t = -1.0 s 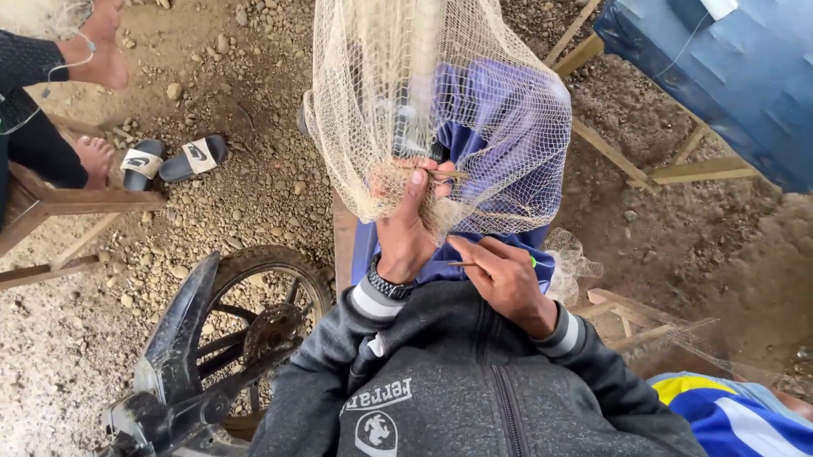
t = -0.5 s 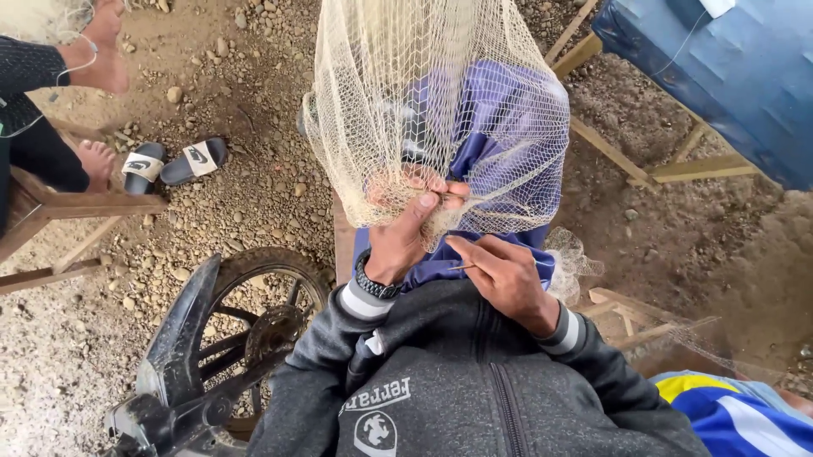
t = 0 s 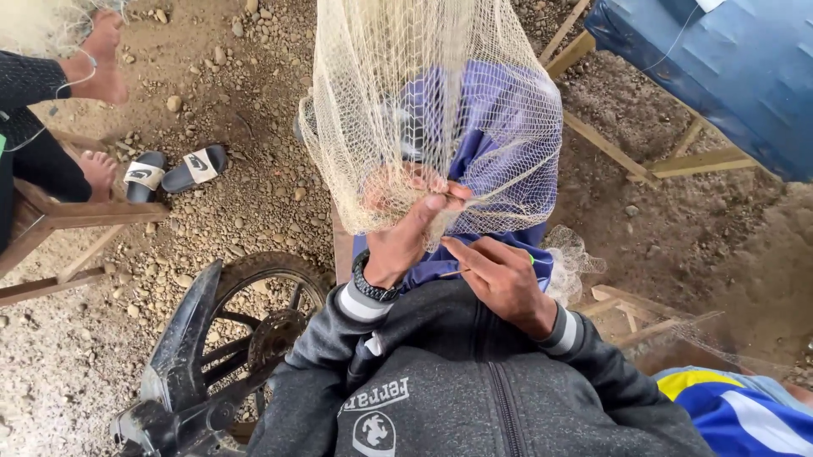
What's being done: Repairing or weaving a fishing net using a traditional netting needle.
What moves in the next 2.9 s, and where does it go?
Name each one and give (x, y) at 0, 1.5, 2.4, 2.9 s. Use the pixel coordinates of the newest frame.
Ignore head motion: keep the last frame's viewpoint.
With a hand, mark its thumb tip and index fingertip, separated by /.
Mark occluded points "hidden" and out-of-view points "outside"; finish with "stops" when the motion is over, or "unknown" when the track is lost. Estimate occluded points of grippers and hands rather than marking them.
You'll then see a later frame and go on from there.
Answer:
cream mesh fishing net: (426, 117) (425, 107) (401, 116) (396, 118)
wooden netting needle: hidden (428, 310) (436, 159) (434, 160)
left hand: (439, 199)/(471, 191) (426, 192)/(457, 181) (411, 192)/(423, 190) (412, 193)/(427, 187)
right hand: (464, 251)/(440, 239) (432, 313)/(431, 256) (446, 152)/(433, 146) (448, 157)/(432, 133)

